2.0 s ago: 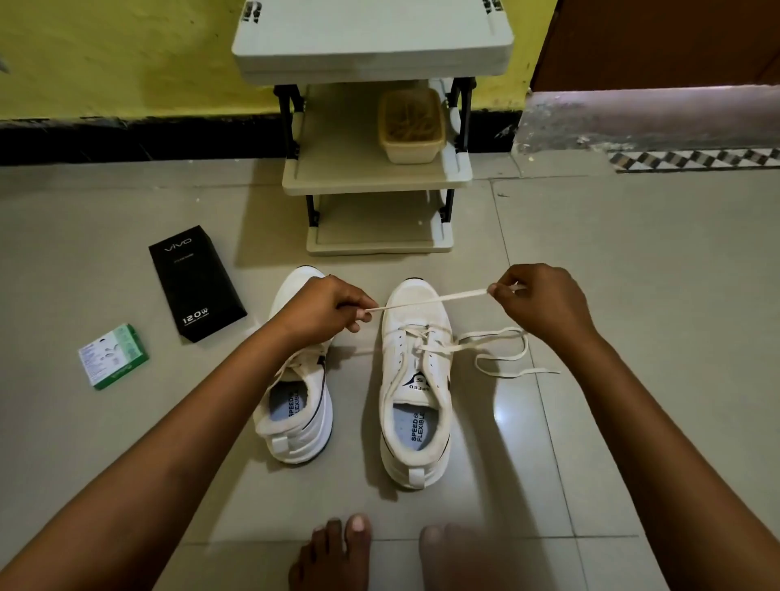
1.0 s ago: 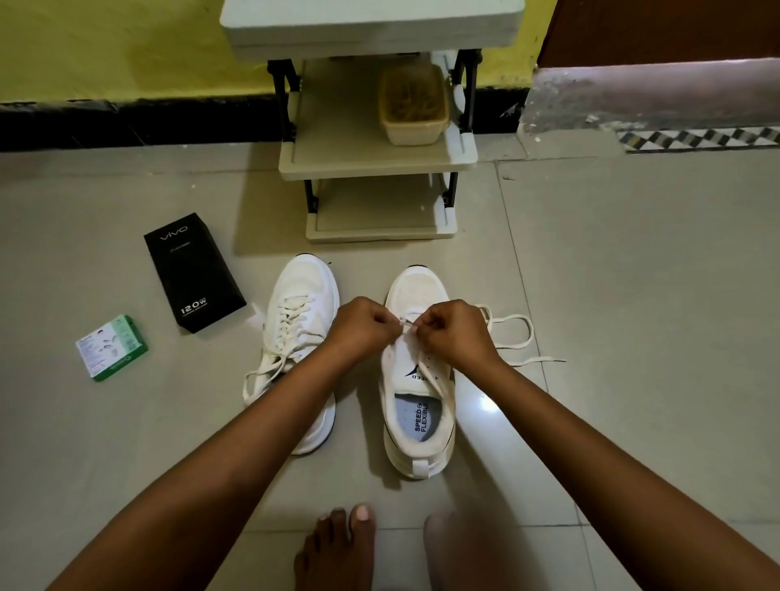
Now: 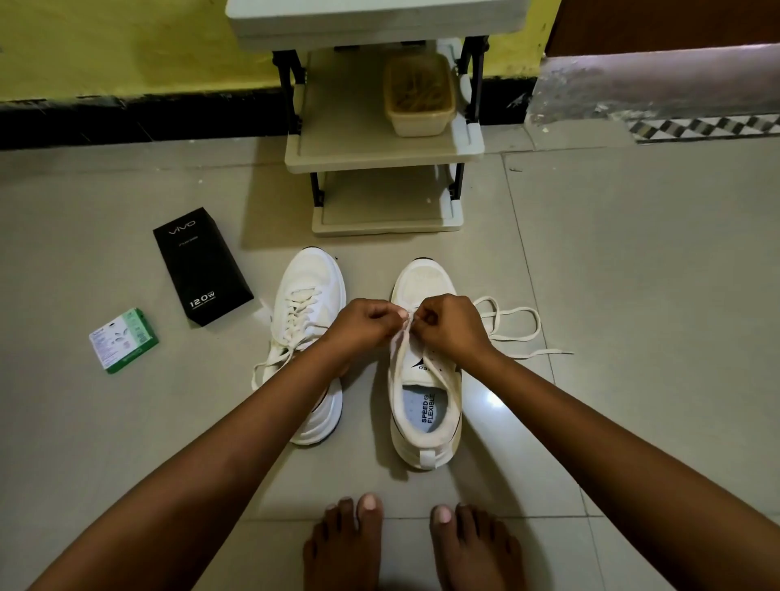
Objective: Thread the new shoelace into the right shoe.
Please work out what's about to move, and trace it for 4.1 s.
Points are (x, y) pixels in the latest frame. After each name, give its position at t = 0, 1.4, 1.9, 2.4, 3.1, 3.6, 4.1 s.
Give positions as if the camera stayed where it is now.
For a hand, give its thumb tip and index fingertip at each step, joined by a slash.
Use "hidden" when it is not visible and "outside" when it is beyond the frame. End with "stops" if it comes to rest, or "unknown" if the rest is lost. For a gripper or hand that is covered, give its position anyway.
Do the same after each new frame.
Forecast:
white shoelace: (411, 317) (424, 315) (400, 295) (422, 316) (397, 297) (427, 312) (446, 322)
left hand: (405, 318)/(411, 317) (405, 306)/(404, 281) (371, 240)/(376, 242) (402, 304)/(396, 301) (356, 245)/(367, 253) (407, 298)/(421, 295) (431, 325)/(439, 316)
right hand: (416, 320)/(417, 327) (416, 331)/(435, 284) (414, 335)/(435, 286) (415, 341)/(436, 285) (415, 341)/(436, 284) (438, 323)/(452, 329) (460, 329)/(448, 328)

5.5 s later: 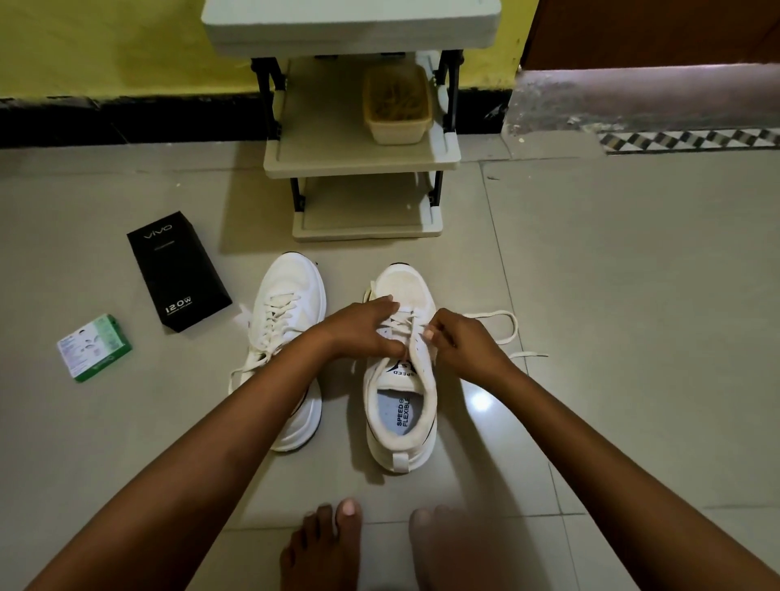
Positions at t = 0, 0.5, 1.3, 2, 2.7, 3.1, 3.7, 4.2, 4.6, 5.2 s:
white shoelace: (408, 324) (405, 325) (412, 327) (436, 314) (451, 343) (466, 357) (454, 346) (409, 320) (394, 322) (388, 321)
left hand: (404, 348)/(397, 297) (406, 348)/(400, 297) (406, 349)/(400, 298) (409, 341)/(399, 298) (412, 341)/(397, 294) (410, 341)/(399, 293) (408, 339)/(396, 295) (393, 345)/(390, 315) (360, 340)/(379, 329) (365, 341)/(382, 330)
right hand: (425, 327)/(432, 336) (420, 333)/(428, 335) (417, 331)/(430, 334) (450, 270)/(432, 292) (471, 358)/(489, 373) (524, 350)/(517, 344) (470, 305)/(470, 300) (418, 319)/(418, 316) (400, 331)/(396, 329) (389, 326)/(392, 329)

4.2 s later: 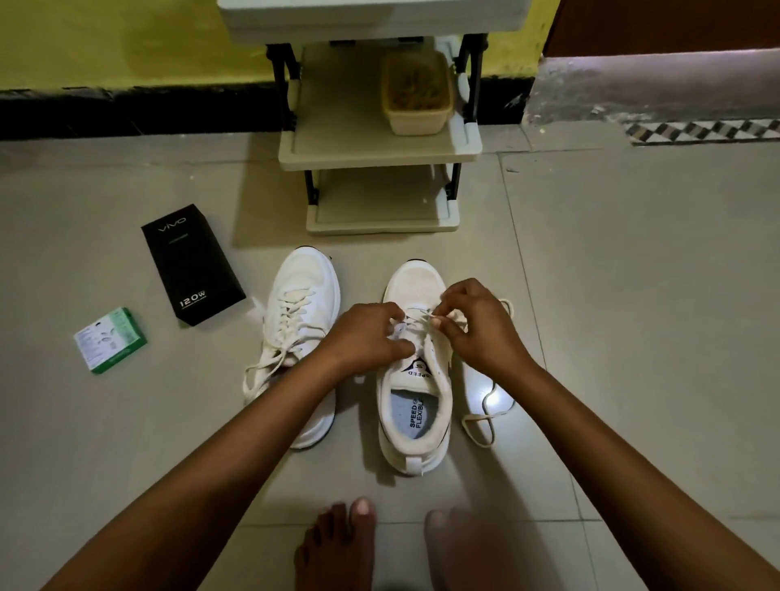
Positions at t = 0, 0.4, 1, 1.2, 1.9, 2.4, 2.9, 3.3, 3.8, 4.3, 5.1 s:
white sneaker: (414, 366) (412, 366) (412, 365) (413, 366) (412, 363) (412, 363) (415, 363) (415, 363) (421, 367) (415, 352) (419, 341)
white shoelace: (427, 318) (411, 320) (404, 319) (402, 318) (390, 308) (413, 319) (405, 317) (414, 321) (406, 313) (411, 307) (420, 297)
left hand: (410, 344)/(406, 312) (376, 338)/(395, 327) (380, 339)/(397, 327) (384, 329)/(400, 325) (332, 213)/(342, 210) (394, 304)/(396, 324) (382, 302)/(385, 274) (401, 317)/(402, 315) (382, 276)/(376, 274) (392, 300)/(394, 307) (389, 286)/(399, 284)
right hand: (436, 317)/(436, 314) (417, 329)/(412, 327) (406, 324)/(408, 326) (402, 320)/(406, 324) (404, 334)/(415, 297) (400, 338)/(417, 294) (406, 340)/(421, 294) (405, 339)/(423, 289) (411, 351)/(429, 291) (417, 343)/(431, 298) (428, 326)/(444, 317)

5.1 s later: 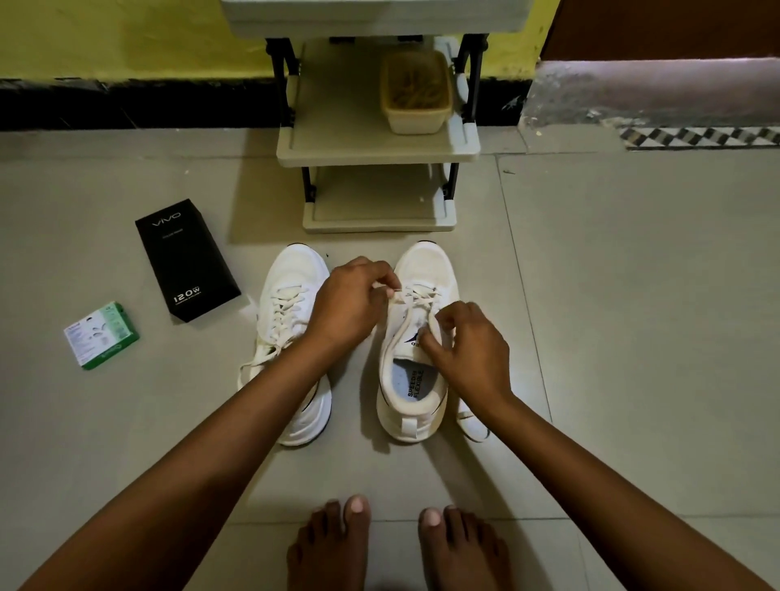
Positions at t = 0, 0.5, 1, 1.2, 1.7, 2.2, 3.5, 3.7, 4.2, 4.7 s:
white shoelace: (417, 296) (432, 309) (435, 309) (432, 302) (441, 312) (423, 312) (457, 287) (456, 321) (456, 342) (472, 373)
left hand: (387, 284)/(397, 283) (418, 309)/(427, 307) (421, 307)/(427, 305) (422, 311)/(423, 307) (427, 323)/(401, 290) (404, 350)/(410, 292) (417, 357)/(412, 295) (418, 356)/(411, 295) stops
right hand: (424, 324)/(441, 316) (442, 323)/(434, 319) (438, 318)/(430, 315) (439, 319)/(432, 316) (460, 299)/(458, 303) (433, 323)/(432, 322) (505, 206)/(495, 218) (470, 246)/(469, 258) (443, 314)/(446, 337) (459, 346)/(478, 364)

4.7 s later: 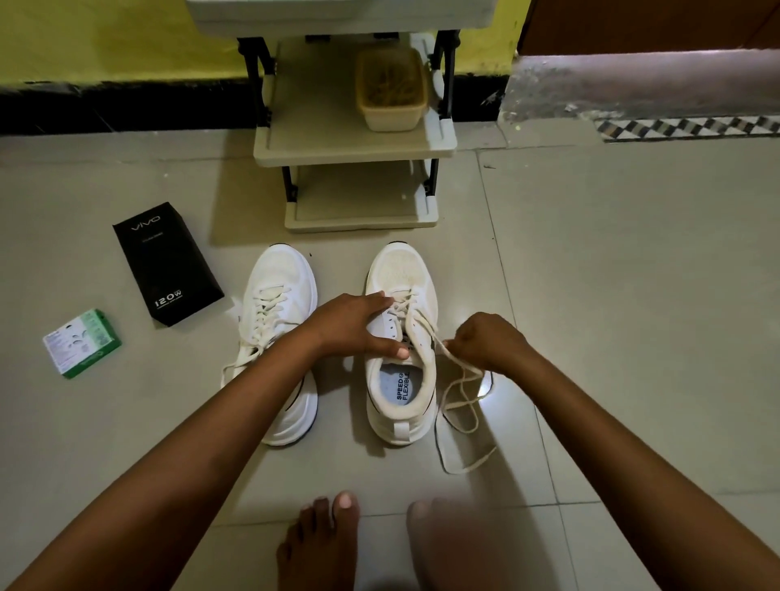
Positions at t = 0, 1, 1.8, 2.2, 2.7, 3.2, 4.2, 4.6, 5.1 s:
white shoelace: (456, 366) (442, 277) (435, 301) (392, 302) (396, 303) stops
left hand: (406, 351)/(395, 293) (455, 287)/(456, 290) (375, 289)/(380, 288) (380, 296)/(391, 282) (377, 325)/(384, 309) (367, 333)/(383, 313) (379, 326)/(389, 312) (372, 297)/(374, 302) (381, 307)/(369, 319)
right hand: (442, 340)/(461, 357) (463, 219)/(441, 199) (467, 292)/(460, 273) (397, 301)/(389, 297) (404, 312)/(401, 313) (402, 317)/(398, 319) (395, 308)/(395, 313) (391, 315)/(415, 281) (390, 323)/(413, 282)

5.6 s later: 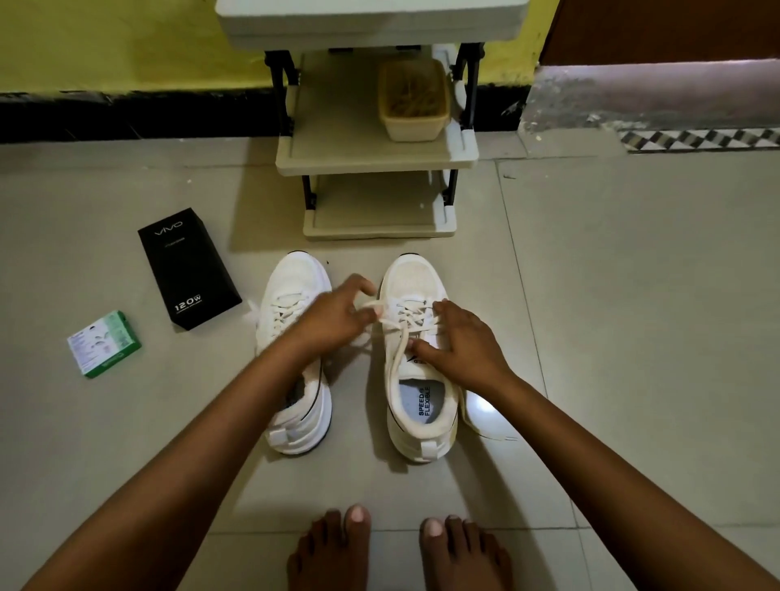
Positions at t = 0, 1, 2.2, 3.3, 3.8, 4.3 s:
white shoelace: (408, 314) (413, 313) (411, 315) (431, 325) stops
left hand: (383, 302)/(382, 300) (407, 315)/(393, 326) (393, 311)/(383, 319) (418, 328)/(429, 324) (423, 336)/(420, 326) (424, 341)/(424, 332)
right hand: (401, 338)/(432, 298) (426, 325)/(440, 324) (433, 322)/(441, 326) (442, 342)/(440, 344) (436, 339)/(432, 329) (437, 334)/(433, 337)

